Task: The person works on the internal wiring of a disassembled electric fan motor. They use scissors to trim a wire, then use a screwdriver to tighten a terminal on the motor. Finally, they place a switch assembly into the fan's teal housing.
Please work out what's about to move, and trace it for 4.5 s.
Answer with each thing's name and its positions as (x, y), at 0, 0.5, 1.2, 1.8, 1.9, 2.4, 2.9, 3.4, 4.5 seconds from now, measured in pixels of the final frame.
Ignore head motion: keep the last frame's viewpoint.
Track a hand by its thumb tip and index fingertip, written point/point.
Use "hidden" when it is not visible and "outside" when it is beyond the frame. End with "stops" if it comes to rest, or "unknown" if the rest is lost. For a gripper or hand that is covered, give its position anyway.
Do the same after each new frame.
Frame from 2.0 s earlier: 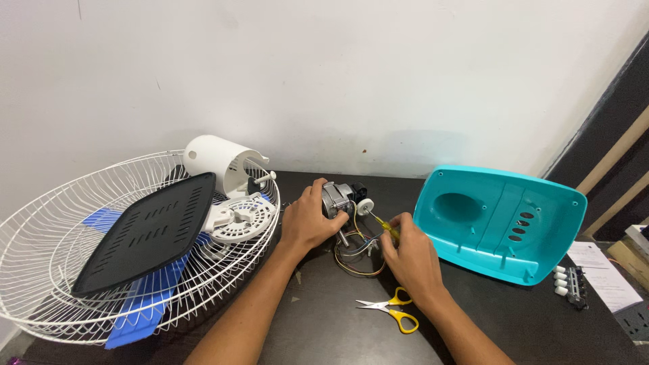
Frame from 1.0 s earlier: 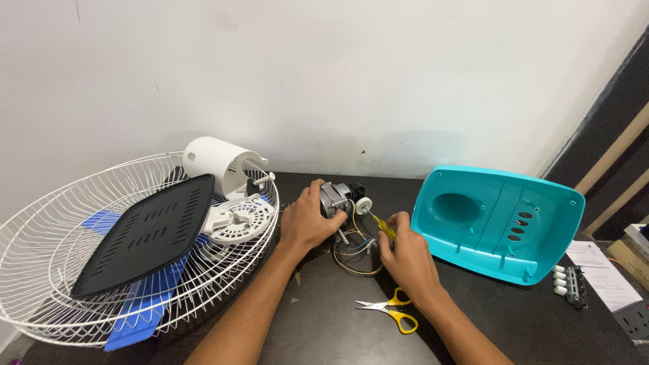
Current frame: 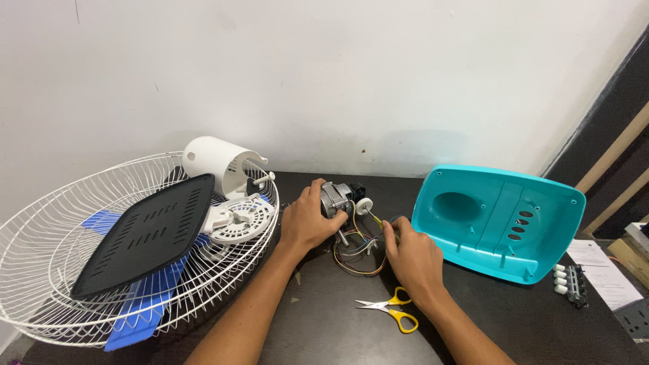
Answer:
right hand: (384, 226)/(393, 235) (384, 226)/(393, 233) (383, 228)/(394, 225) (383, 227)/(393, 229) (382, 225)/(394, 220) (380, 231)/(389, 230) (381, 232)/(391, 228) (384, 235)/(391, 224) (382, 227)/(391, 231)

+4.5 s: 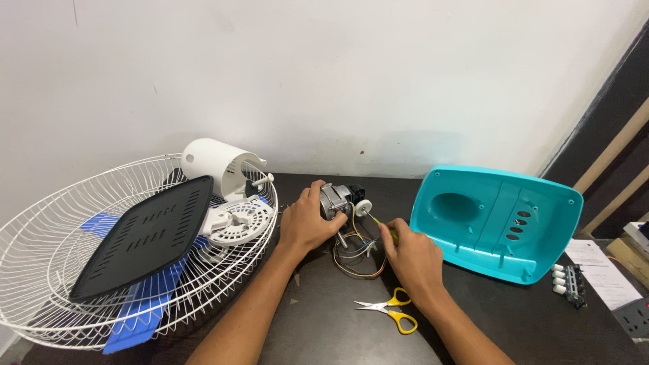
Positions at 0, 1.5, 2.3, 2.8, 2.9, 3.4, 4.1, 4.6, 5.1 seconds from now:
metal fan motor with wires: (339, 200) (341, 201) (338, 200) (340, 201) (339, 201) (339, 201) (336, 199) (324, 188) (324, 184)
yellow-handled screwdriver: (382, 226) (381, 227) (381, 228) (382, 229) (380, 228) (381, 229) (386, 226) (402, 222) (384, 229)
left hand: (342, 216)/(321, 183) (342, 216)/(321, 184) (342, 217)/(322, 184) (342, 217)/(322, 184) (341, 218)/(322, 186) (342, 217)/(323, 185) (342, 212)/(318, 185) (330, 200)/(299, 176) (330, 207)/(313, 172)
right hand: (381, 227)/(390, 231) (380, 234)/(388, 223) (380, 229)/(388, 232) (377, 232)/(389, 233) (378, 233)/(389, 232) (386, 235)/(381, 223) (381, 237)/(381, 225) (375, 234)/(376, 220) (363, 241)/(370, 227)

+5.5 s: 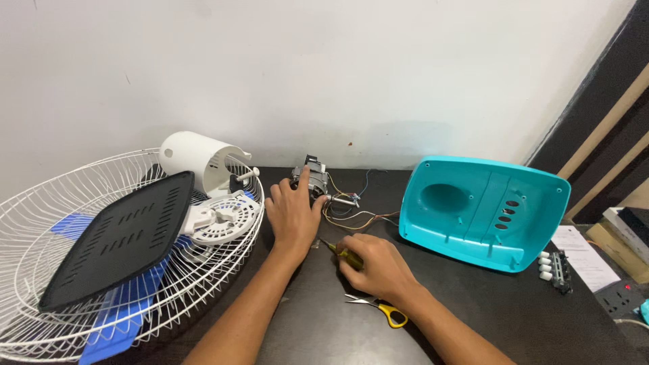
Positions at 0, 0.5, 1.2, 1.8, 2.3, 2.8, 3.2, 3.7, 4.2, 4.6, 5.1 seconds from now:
yellow-handled screwdriver: (341, 252) (328, 262) stops
teal plastic fan base housing: (484, 213) (484, 213) (484, 213) (484, 213) (482, 216) (462, 218) (436, 206) (414, 204) (427, 203) (454, 204) (429, 221)
left hand: (325, 198)/(304, 167) (315, 189)/(299, 162) (365, 225)/(344, 202) (345, 209)/(335, 209) (357, 220)/(353, 211) (377, 249)/(377, 200) (359, 208)/(354, 185) (352, 199)/(341, 179) (375, 221)/(362, 187) (396, 237)/(388, 211) (410, 250)/(401, 229)
right hand: (341, 261)/(341, 251) (347, 244)/(348, 239) (380, 219)/(384, 215) (399, 210)/(426, 196) (391, 224)/(406, 208) (371, 221)/(384, 202) (399, 210)/(406, 201) (462, 192)/(479, 178) (476, 205)/(482, 193) (487, 210)/(520, 189) outside/(256, 359)

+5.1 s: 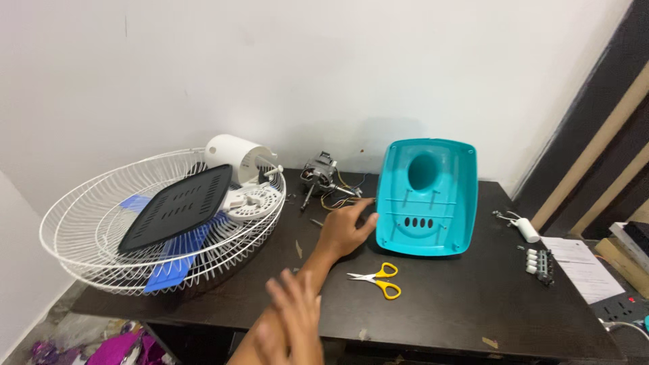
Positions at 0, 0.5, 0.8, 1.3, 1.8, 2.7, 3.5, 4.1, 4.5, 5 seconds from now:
teal plastic fan base housing: (427, 197) (427, 197) (427, 197) (427, 197) (427, 197) (427, 197) (427, 197) (427, 197) (380, 202) (378, 193)
black switch assembly with white buttons: (540, 265) (540, 265) (540, 265) (540, 265) (540, 265) (540, 265) (540, 265) (519, 250) (506, 241) (510, 233)
left hand: (377, 215)/(372, 201) (328, 198)/(319, 221) (319, 193)/(313, 216) (315, 188)/(310, 212) (311, 188)/(308, 214) (343, 206)/(335, 197) (346, 211)/(338, 214) (349, 220)/(336, 194) (343, 217)/(334, 195) (349, 222)/(339, 209)
right hand: (252, 328)/(252, 303) (281, 288)/(282, 252) (245, 339)/(243, 305) (238, 342)/(239, 299) outside/(207, 341) (422, 207)/(439, 191) (431, 207)/(446, 202) (467, 211)/(472, 215) (494, 242)/(524, 232) (494, 240)/(525, 228)

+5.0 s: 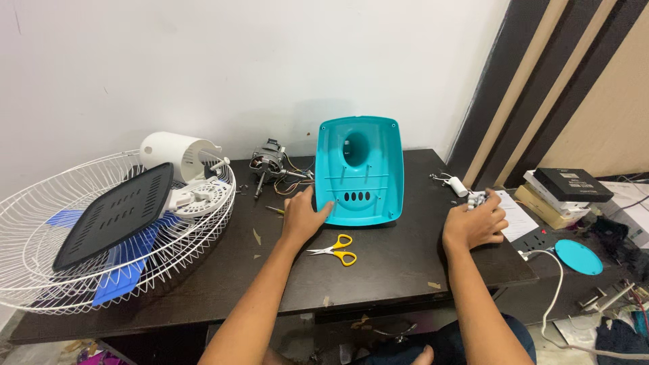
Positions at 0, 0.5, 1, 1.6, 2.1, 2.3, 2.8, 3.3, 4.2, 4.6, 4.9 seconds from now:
black switch assembly with white buttons: (477, 201) (416, 181) (354, 195) (351, 196) (356, 200) stops
left hand: (332, 204)/(322, 193) (324, 205)/(314, 191) (342, 199)/(331, 178) (344, 202)/(340, 192) (345, 204)/(344, 189) (345, 204)/(345, 189) (342, 199)/(341, 186) (342, 197)/(341, 184) (347, 201)/(345, 188) stops
right hand: (464, 208)/(489, 195) (406, 190)/(430, 168) (369, 207)/(364, 192) (366, 212)/(387, 178) (367, 213)/(370, 193) (369, 212)/(373, 192) (375, 210)/(374, 194) (377, 210)/(373, 192) (376, 212)/(373, 195) (378, 213)/(373, 195) (379, 214)/(373, 201)

